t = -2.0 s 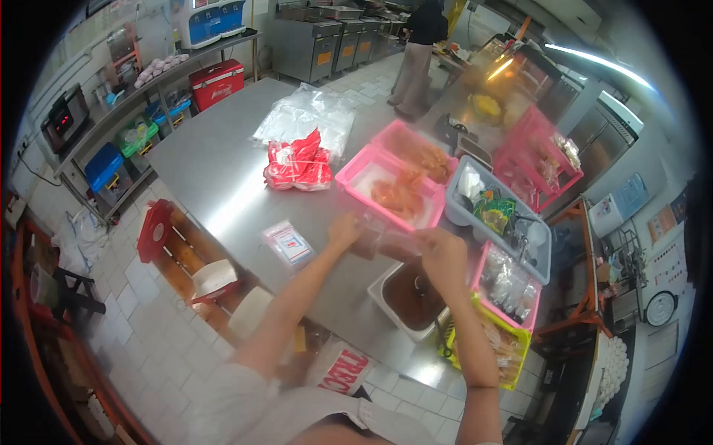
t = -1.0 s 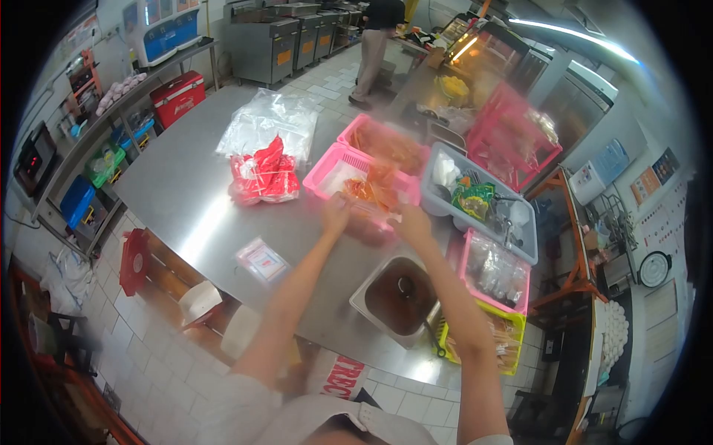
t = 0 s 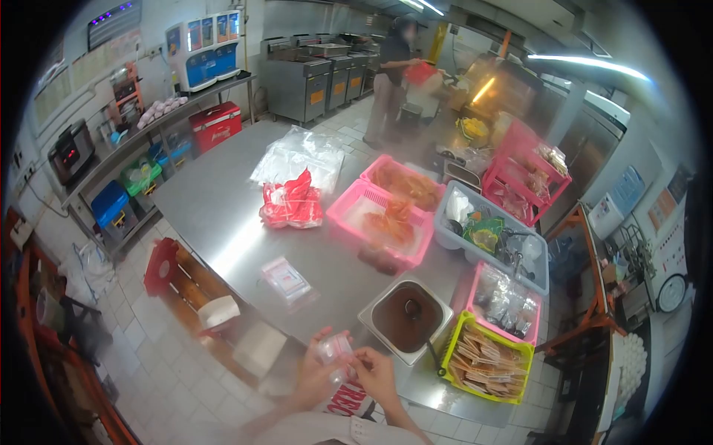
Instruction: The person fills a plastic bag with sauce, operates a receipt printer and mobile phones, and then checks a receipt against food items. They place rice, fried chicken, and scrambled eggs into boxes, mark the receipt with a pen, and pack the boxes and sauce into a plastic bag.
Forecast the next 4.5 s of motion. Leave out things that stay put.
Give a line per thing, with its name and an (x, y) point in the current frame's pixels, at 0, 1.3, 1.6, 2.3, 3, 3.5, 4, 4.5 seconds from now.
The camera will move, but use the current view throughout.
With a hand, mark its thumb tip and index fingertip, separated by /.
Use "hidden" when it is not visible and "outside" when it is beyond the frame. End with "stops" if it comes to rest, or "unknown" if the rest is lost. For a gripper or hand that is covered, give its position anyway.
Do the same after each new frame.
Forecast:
small clear sauce bag: (341, 373) (382, 383) (374, 366) (375, 390) (360, 366) (356, 358) (353, 350) (408, 311)
rolled pack of small plastic bags: (331, 349) (371, 391) (366, 385) (355, 378) (345, 370) (343, 361) (341, 353) (389, 314)
black sauce ladle: (427, 339) (427, 339) (427, 339) (427, 339) (427, 342) (419, 343) (411, 347) (461, 305)
left hand: (340, 351)/(334, 332) (379, 397)/(375, 387) (375, 389)/(369, 381) (374, 400)/(386, 374) (371, 381)/(355, 348) unknown
right hand: (348, 361)/(348, 359) (387, 390)/(387, 385) (387, 372)/(391, 368) (386, 398)/(384, 382) (436, 357)/(438, 355) (432, 355)/(429, 349) (427, 364)/(423, 360) (487, 342)/(483, 335)

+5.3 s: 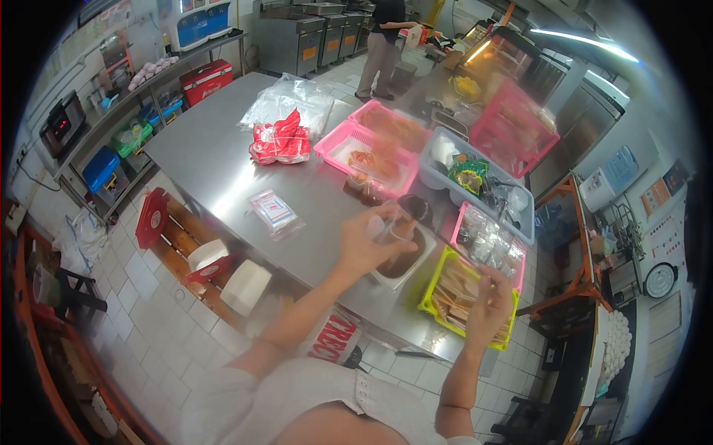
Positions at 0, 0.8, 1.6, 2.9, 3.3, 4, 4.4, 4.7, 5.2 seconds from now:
small clear sauce bag: (397, 228) (395, 228) (365, 285) hidden hidden hidden hidden hidden hidden
rolled pack of small plastic bags: (375, 227) (374, 231) (343, 276) (219, 414) outside hidden hidden hidden hidden
black sauce ladle: (442, 239) (437, 224) (413, 279) hidden hidden hidden hidden hidden hidden
left hand: (413, 246)/(393, 211) (409, 246)/(389, 209) (359, 274)/(357, 259) (220, 408)/(220, 407) outside unknown
right hand: (485, 277)/(482, 270) (476, 264)/(473, 258) (369, 278)/(369, 271) (234, 320)/(231, 316) outside unknown

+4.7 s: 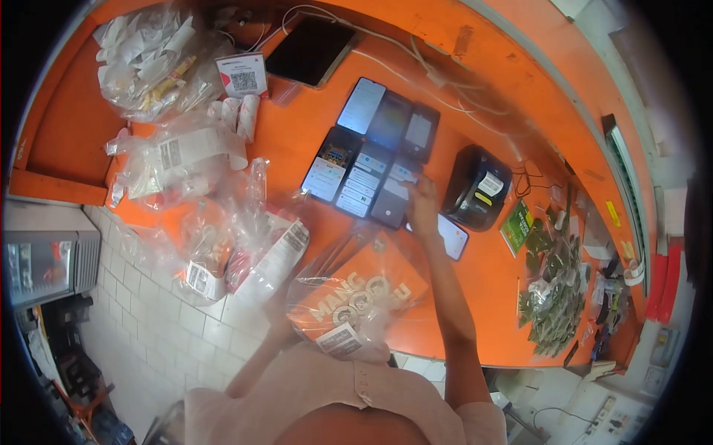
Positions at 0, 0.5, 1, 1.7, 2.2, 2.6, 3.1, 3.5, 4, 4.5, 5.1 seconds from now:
rolled pack of small plastic bags: hidden hidden hidden hidden (482, 309) hidden hidden hidden hidden hidden outside
long printed receipt: (490, 185) (490, 185) (490, 185) (504, 189) (511, 184) (517, 187) (520, 183) (527, 184) (539, 219) (494, 346) outside
left hand: (305, 313)/(291, 296) (300, 307)/(284, 291) (292, 300)/(282, 284) (267, 324)/(266, 319) (494, 318)/(488, 310) (480, 222)/(481, 194) (463, 213)/(474, 181) (466, 211)/(475, 181) (467, 212)/(476, 185) (488, 257)/(492, 237) outside
right hand: (413, 196)/(404, 185) (419, 202)/(412, 190) (450, 215)/(455, 201) (514, 182)/(513, 178) (522, 171)/(522, 167) (531, 171)/(532, 166) (537, 159)/(539, 157) (551, 157)/(553, 152) (544, 220)/(546, 215) (488, 353)/(484, 350) outside

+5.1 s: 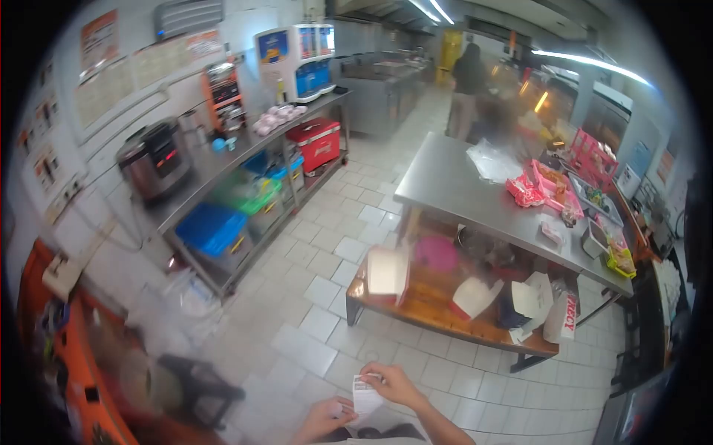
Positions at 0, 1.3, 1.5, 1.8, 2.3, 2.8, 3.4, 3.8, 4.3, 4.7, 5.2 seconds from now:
rolled pack of small plastic bags: (335, 411) (397, 122) (424, 114) (451, 110) (490, 104) (516, 98) (543, 92) (544, 92) (544, 91) (541, 91) (526, 88)
long printed receipt: (367, 395) (413, 115) (436, 107) (462, 104) (498, 95) (538, 83) (548, 85) (549, 86) (549, 86) (555, 87) (557, 88)
left hand: (356, 413)/(353, 405) (399, 122)/(399, 127) (425, 114)/(426, 117) (453, 110)/(454, 112) (491, 104)/(491, 106) (534, 88)/(534, 89) (544, 91)/(545, 92) (545, 91)/(545, 92) (545, 91)/(545, 91) (542, 90)/(542, 90) (529, 88)/(529, 88)
right hand: (365, 377)/(364, 374) (426, 116)/(426, 116) (450, 112)/(450, 112) (472, 108)/(475, 108) (508, 96)/(508, 94) (546, 77)/(547, 77) (556, 80)/(558, 80) stops

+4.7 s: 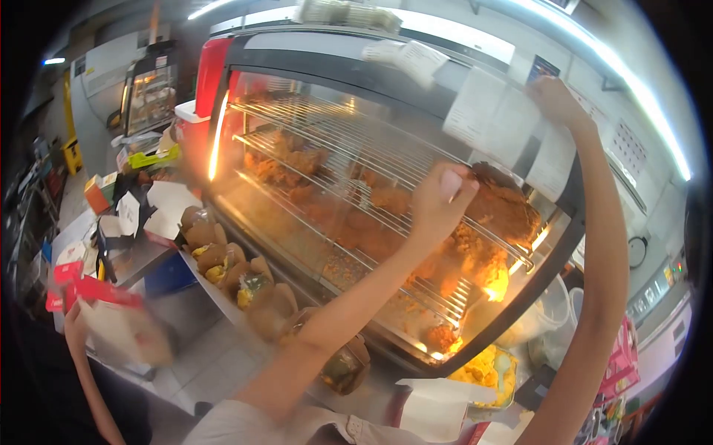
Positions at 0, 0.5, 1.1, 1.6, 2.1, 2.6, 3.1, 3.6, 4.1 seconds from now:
rolled pack of small plastic bags: (450, 184) (352, 239) (379, 244) (314, 192) (282, 121) (291, 107) (298, 125) (300, 123) (238, 184)
long printed receipt: (513, 128) (521, 132) (520, 134) (425, 92) (425, 92) (425, 92) (425, 92) (425, 92) hidden
printed receipt with QR code: (472, 106) (472, 106) (472, 106) (351, 183) (321, 93) (353, 79) (353, 85) (370, 68) (377, 43)
left hand: (469, 183)/(460, 176) (394, 239)/(386, 236) (421, 242)/(408, 232) (352, 202)/(347, 178) (304, 125)/(302, 121) (310, 102)/(314, 107) (319, 122)/(316, 121) (321, 117)/(306, 111) (270, 183)/(262, 176)
right hand: (524, 89)/(531, 92) (529, 92)/(533, 87) (551, 89)/(550, 89) (351, 149)/(361, 142) (322, 46)/(323, 37) (382, 37)/(379, 31) (385, 34)/(374, 33) (380, 28)/(380, 27) (397, 14)/(396, 13)

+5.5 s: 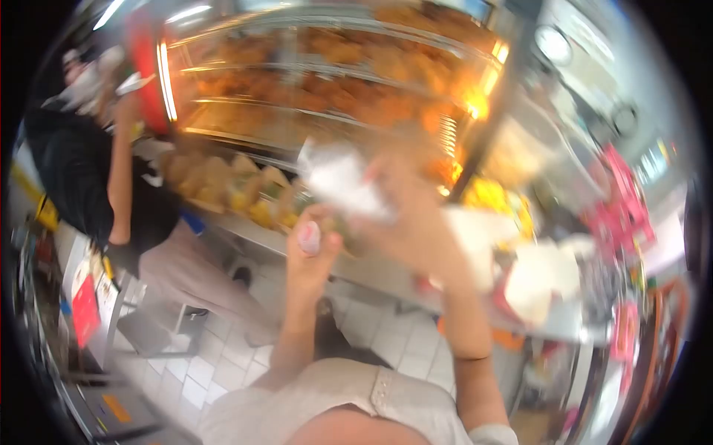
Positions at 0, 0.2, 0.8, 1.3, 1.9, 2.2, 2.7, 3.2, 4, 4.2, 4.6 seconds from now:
rolled pack of small plastic bags: (309, 237) (415, 300) (551, 249) (587, 239) (578, 215) hidden hidden hidden (589, 291) (591, 287) (585, 301)
long printed receipt: (343, 181) (454, 315) (560, 299) (591, 284) (586, 268) (587, 273) (597, 297) (623, 290) (604, 284) (600, 283) (607, 281)
open red and white takeout box: hidden hidden (573, 266) (573, 266) (573, 266) (571, 270) (573, 296) (575, 289) stops
left hand: (339, 232)/(339, 217) (445, 306)/(442, 292) (567, 257)/(565, 252) (596, 248)/(594, 241) (581, 224)/(578, 214) (590, 242)/(584, 237) (596, 271)/(593, 264) (611, 272)/(612, 257) (595, 292)/(591, 283) (596, 291)/(593, 280) (592, 303)/(591, 296)
right hand: (365, 208)/(380, 167) (441, 334)/(465, 314) (538, 332)/(538, 334) (570, 321)/(565, 319) (573, 290)/(566, 291) (571, 291)/(564, 293) (562, 326)/(559, 331) (582, 331)/(582, 331) (588, 280)/(589, 283) (593, 283)/(596, 282) (598, 279)/(602, 265)

